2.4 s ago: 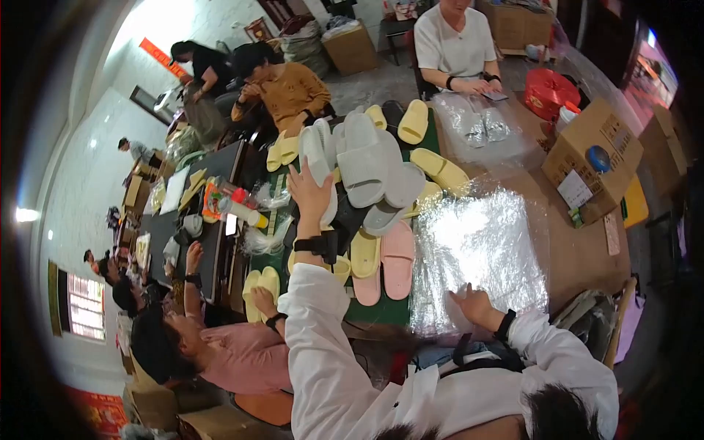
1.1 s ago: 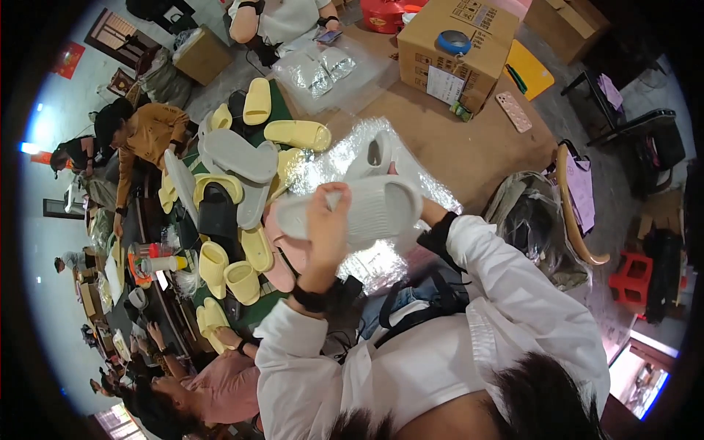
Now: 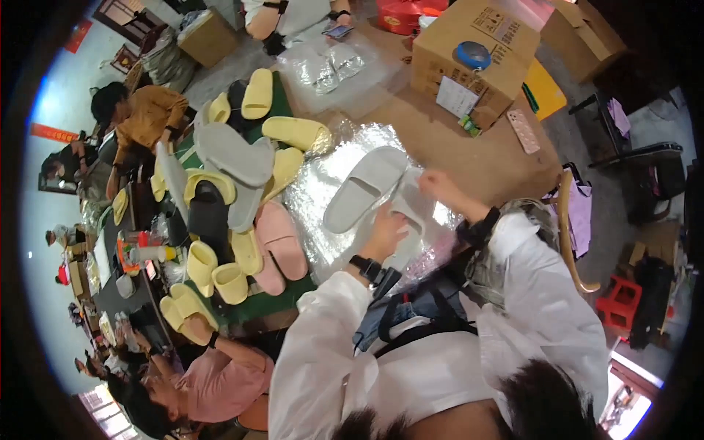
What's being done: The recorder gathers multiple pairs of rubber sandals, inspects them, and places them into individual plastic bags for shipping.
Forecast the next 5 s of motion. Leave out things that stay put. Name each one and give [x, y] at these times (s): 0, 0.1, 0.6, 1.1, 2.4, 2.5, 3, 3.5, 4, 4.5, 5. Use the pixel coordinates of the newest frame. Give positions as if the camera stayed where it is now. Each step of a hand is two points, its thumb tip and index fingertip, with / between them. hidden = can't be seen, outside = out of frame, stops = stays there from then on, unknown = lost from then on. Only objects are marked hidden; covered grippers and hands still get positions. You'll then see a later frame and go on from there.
light grey rubber sandal: [364, 189] [364, 189] [368, 192] [474, 207] [461, 217] [455, 218] [425, 209] [429, 175] [483, 248] [558, 263] [593, 296]
light grey rubber sandal: [405, 217] [406, 214] [409, 201] [444, 254] [419, 250] [414, 249] [376, 218] [373, 186] [458, 262] [533, 290] [564, 318]
clear plastic bag: hidden hidden hidden [355, 204] [357, 202] [358, 199] [389, 194] [401, 195] [468, 245] [538, 273] [579, 312]
left hand: [399, 216]/[394, 206] [389, 237]/[389, 229] [378, 272]/[383, 250] [397, 261]/[401, 240] [375, 231]/[377, 218] [377, 233]/[381, 213] [396, 254]/[407, 235] [427, 282]/[445, 265] [458, 258]/[464, 243] [531, 283]/[534, 270] [479, 305]/[495, 289]
right hand: [422, 185]/[422, 190] [403, 226]/[406, 230] [373, 207]/[382, 201] [463, 244]/[460, 238] [428, 247]/[432, 245] [423, 249]/[425, 243] [400, 248]/[403, 237] [399, 224]/[393, 204] [439, 293]/[440, 283] [562, 269]/[565, 259] [618, 316]/[614, 315]

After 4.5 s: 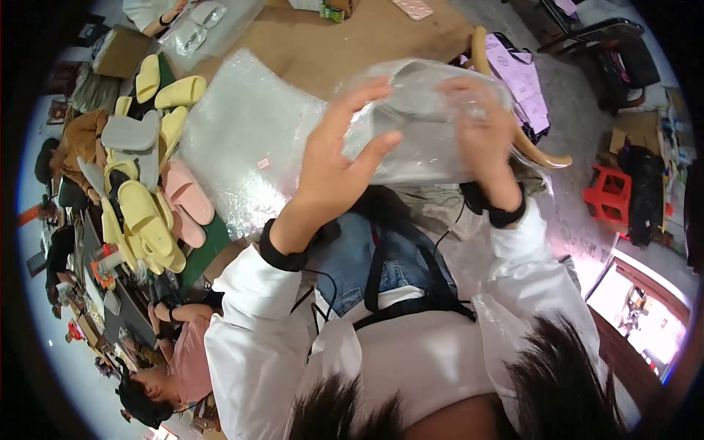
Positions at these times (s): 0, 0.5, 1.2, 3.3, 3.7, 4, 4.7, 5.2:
light grey rubber sandal: [435, 93] [549, 157] [477, 156] hidden hidden hidden hidden hidden
light grey rubber sandal: [424, 148] [518, 195] [451, 167] hidden hidden hidden hidden hidden
yellow rubber sandal: [146, 223] [146, 223] [146, 223] [146, 223] [146, 223] [146, 223] [273, 109] [262, 100]
yellow rubber sandal: [117, 233] [117, 233] [117, 233] [117, 233] [117, 233] [117, 233] [250, 152] [237, 136]
clear plastic bag: [424, 123] [536, 182] [461, 160] hidden hidden hidden hidden hidden
olive green woven sack: [445, 198] [424, 137] [443, 142] [457, 128] stops
left hand: [382, 126]/[382, 108] [415, 203]/[429, 180] [450, 225]/[449, 225] [186, 123]/[167, 108] [189, 115]/[181, 94] [264, 167]/[266, 147] [288, 201]/[287, 194] [290, 202]/[292, 181]
right hand: [459, 108]/[454, 90] [601, 185]/[596, 185] [460, 188]/[461, 185] [217, 211]/[213, 187] [186, 239]/[184, 220] [181, 136]/[188, 136] [256, 153]/[256, 145] [234, 129]/[239, 126]

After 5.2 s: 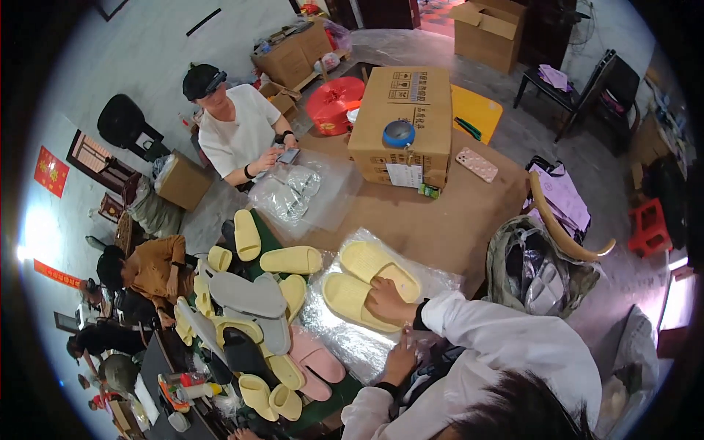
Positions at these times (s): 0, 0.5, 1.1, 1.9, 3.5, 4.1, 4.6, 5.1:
yellow rubber sandal: [381, 271] [423, 258] [403, 266] [375, 281] [442, 316] [439, 311] [440, 307] [447, 290]
yellow rubber sandal: [359, 301] [445, 285] [440, 275] [408, 286] [468, 336] [462, 332] [459, 333] [454, 321]
clear plastic bag: hidden hidden hidden hidden [382, 292] [378, 299] [376, 299] [368, 305]
left hand: [413, 353]/[414, 336] [400, 347]/[392, 333] outside [471, 435]/[472, 427] [409, 324]/[399, 307] [397, 325]/[393, 319] [397, 316]/[396, 314] [399, 323]/[398, 316]
right hand: [368, 300]/[369, 296] [452, 273]/[447, 272] [435, 274]/[429, 272] [404, 287]/[399, 286] [473, 330]/[463, 326] [467, 326]/[454, 322] [465, 329]/[452, 323] [457, 318]/[457, 314]

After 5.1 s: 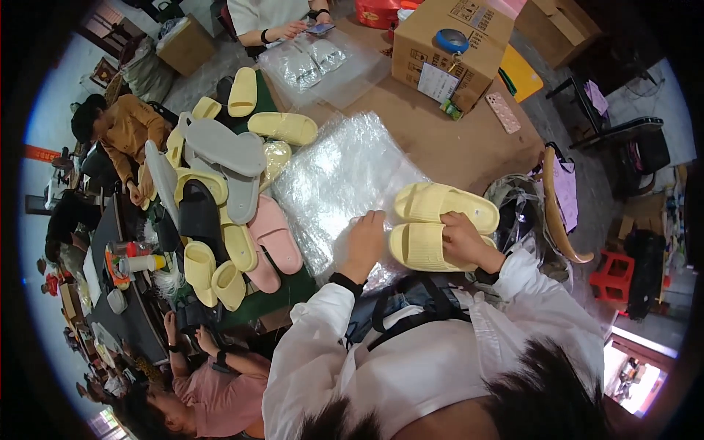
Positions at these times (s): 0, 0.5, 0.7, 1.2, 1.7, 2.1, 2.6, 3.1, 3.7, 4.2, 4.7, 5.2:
yellow rubber sandal: [444, 207] [438, 218] [446, 214] [422, 206] [414, 190] [497, 229] [549, 263] [513, 238] [502, 231] [517, 227] [515, 249] [515, 249]
yellow rubber sandal: [436, 246] [435, 263] [439, 255] [386, 229] [382, 208] [470, 254] [530, 270] [498, 260] [491, 249] [491, 256] [490, 263] hidden
clear plastic bag: [352, 198] [362, 196] [367, 195] [408, 190] [408, 196] [490, 243] [538, 271] [505, 250] [500, 237] [518, 241] [517, 254] [517, 254]
olive green woven sack: [523, 225] [523, 225] [523, 225] [523, 225] [523, 225] [523, 225] [498, 242] [520, 252] [526, 244] [527, 247] [514, 254] [513, 216]
left hand: [379, 227]/[381, 219] [386, 217]/[385, 209] [395, 231]/[395, 214] [427, 255]/[433, 242] [400, 209]/[408, 204] [504, 294]/[514, 283] [470, 246]/[455, 230] [484, 244]/[483, 233] [488, 254]/[481, 235] [473, 274]/[484, 238] [476, 296]/[480, 294] [402, 235]/[399, 215]
right hand: [441, 243]/[442, 240] [440, 256]/[441, 252] [442, 250]/[446, 249] [404, 232]/[407, 224] [391, 259]/[389, 231] [486, 256]/[501, 240] [543, 284]/[548, 278] [502, 259]/[500, 250] [484, 266]/[481, 252] [505, 226]/[511, 214] [518, 312]/[517, 317] [465, 179]/[462, 163]

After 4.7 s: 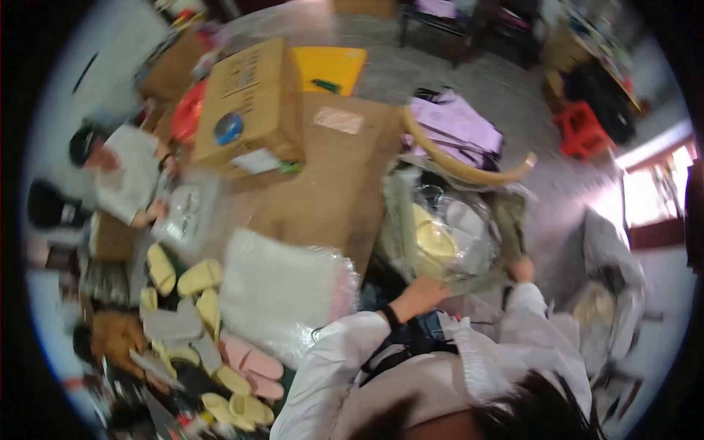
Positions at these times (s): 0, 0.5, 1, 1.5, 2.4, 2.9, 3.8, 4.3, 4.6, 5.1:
black rubber sandal: [195, 377] [195, 377] [195, 377] [195, 377] [195, 377] [195, 377] [195, 377] [195, 377] [200, 376] [182, 368]
black rubber sandal: hidden [188, 389] [188, 389] [188, 389] [188, 389] [188, 389] [188, 389] [187, 387] [165, 384] [138, 374]
stack of clear plastic bags: [288, 295] [287, 285] [289, 287] [281, 285] [282, 296] [290, 274] [262, 300] stops
olive green woven sack: [453, 229] [375, 239] stops
left hand: [436, 297]/[440, 292] [335, 292]/[321, 278] [333, 319]/[324, 304] [311, 325]/[281, 327] [296, 325]/[293, 328] [298, 307]/[291, 301] [200, 383]/[205, 379] [187, 392]/[191, 387] [181, 393]/[178, 388] [168, 380]/[167, 377]
right hand: [511, 262]/[514, 266] [344, 214]/[331, 203] [264, 212]/[263, 209] [323, 325]/[316, 319] [302, 257]/[306, 236] [312, 241]/[310, 220] [319, 303]/[318, 296] [311, 308]/[307, 297] [309, 306]/[306, 296] [329, 298]/[311, 285]

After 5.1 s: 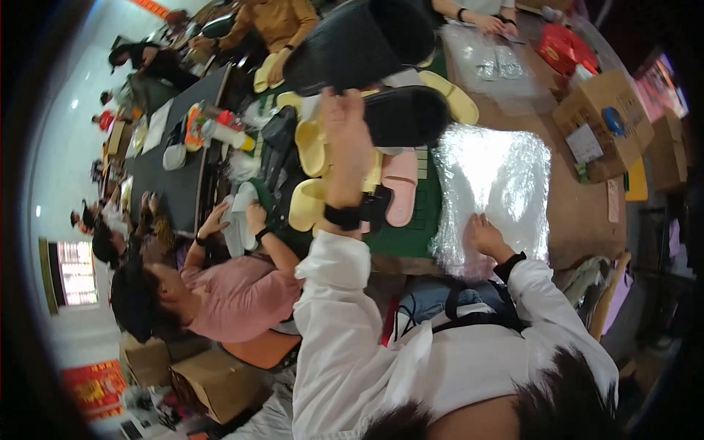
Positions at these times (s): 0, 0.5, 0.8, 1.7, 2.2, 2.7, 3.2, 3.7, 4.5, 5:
black rubber sandal: [398, 118] [529, 227] [510, 204] [510, 188] [520, 187] [511, 183] [512, 149] [540, 199] [544, 232] [547, 246]
black rubber sandal: [357, 46] [497, 158] [467, 177] [472, 193] [474, 194] [473, 197] [491, 168] [527, 211] [527, 248] [527, 264]
left hand: [358, 97]/[359, 95] [507, 161]/[510, 167] [482, 164]/[487, 169] [478, 232]/[480, 202] [480, 231]/[482, 203] [486, 246]/[484, 242] [473, 234]/[476, 227] [480, 218]/[488, 207] [512, 209]/[508, 207] [514, 227]/[511, 222]
right hand: [472, 239]/[475, 216] [426, 165]/[424, 155] [468, 204]/[461, 202] [500, 201]/[498, 198] [507, 196]/[510, 183] [490, 197]/[493, 191] [503, 166]/[511, 153] [570, 215]/[563, 204] [561, 261]/[551, 248] [539, 259]/[542, 249]

